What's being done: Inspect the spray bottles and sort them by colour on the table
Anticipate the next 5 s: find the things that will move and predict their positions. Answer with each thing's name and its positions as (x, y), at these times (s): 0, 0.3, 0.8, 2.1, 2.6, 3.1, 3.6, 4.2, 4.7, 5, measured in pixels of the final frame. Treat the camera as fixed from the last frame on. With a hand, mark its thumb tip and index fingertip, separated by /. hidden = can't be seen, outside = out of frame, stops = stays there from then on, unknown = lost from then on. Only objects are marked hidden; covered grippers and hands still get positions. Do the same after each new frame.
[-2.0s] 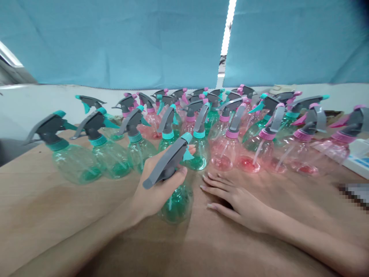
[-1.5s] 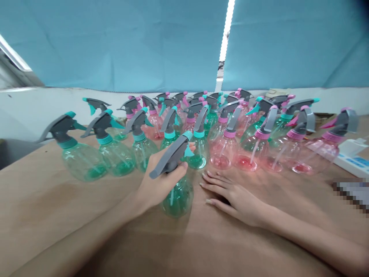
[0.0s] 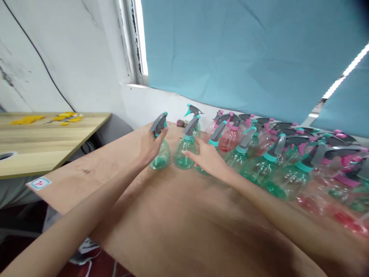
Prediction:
green spray bottle with grey trigger head: (160, 148) (166, 144) (167, 143) (169, 135) stops
green spray bottle with grey trigger head: (187, 148) (187, 149) (188, 148) (298, 226) (326, 226) (311, 220) (314, 221) (319, 218) stops
left hand: (167, 128)/(166, 131) (173, 124)/(173, 128) (174, 127)/(172, 125) (330, 209)/(336, 194) (347, 210)/(357, 200) (321, 204)/(331, 198) (323, 205)/(336, 201) (338, 203)/(348, 191) stops
right hand: (185, 152)/(193, 137) (184, 149)/(191, 136) (181, 151)/(187, 138) (303, 255)/(292, 216) (326, 267)/(294, 212) (322, 265)/(291, 211) (320, 263)/(291, 211) unknown

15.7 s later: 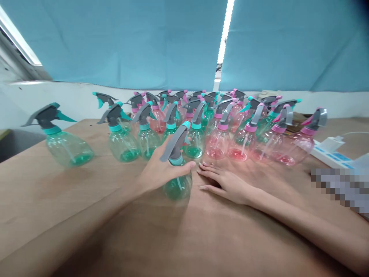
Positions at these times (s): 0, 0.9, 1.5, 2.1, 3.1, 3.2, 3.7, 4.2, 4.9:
green spray bottle with grey trigger head: (177, 172) (148, 178) (83, 159) (93, 149) (93, 143) stops
green spray bottle with grey trigger head: (121, 138) (121, 138) (124, 145) (130, 144) (125, 157) (128, 162) (176, 183) (187, 177) (179, 177)
left hand: (194, 161)/(189, 135) (145, 191)/(142, 167) (77, 162)/(77, 148) (88, 150)/(90, 138) (82, 169)/(85, 155) (92, 171)/(97, 156) (187, 166)/(185, 147) (198, 157)/(205, 146) (189, 156)/(194, 153)
right hand: (203, 190)/(197, 172) (153, 202)/(163, 183) (104, 156)/(116, 134) (103, 141)/(122, 128) (102, 158)/(117, 142) (105, 165)/(119, 151) (165, 190)/(176, 180) (199, 196)/(195, 168) (198, 190)/(191, 170)

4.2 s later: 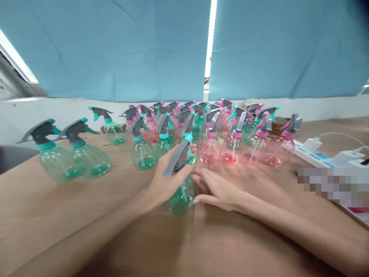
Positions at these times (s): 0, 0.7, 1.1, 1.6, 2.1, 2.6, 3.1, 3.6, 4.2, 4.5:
green spray bottle with grey trigger head: (181, 185) (170, 171) (171, 171) (168, 170) stops
left hand: (188, 165)/(195, 154) (180, 164)/(185, 161) (180, 165)/(187, 158) (178, 165)/(187, 159) (177, 164)/(183, 159) (180, 161)/(185, 156) (179, 162)/(182, 160) (180, 162)/(185, 155) (181, 161)/(180, 163) (181, 162)/(181, 160)

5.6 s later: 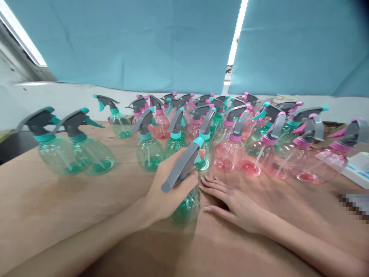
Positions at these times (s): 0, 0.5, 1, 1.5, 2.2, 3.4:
left hand: (197, 170)/(205, 160) (197, 171)/(205, 161) (199, 172)/(202, 163) (197, 174)/(202, 164) (194, 175)/(198, 170) (195, 177)/(206, 154)

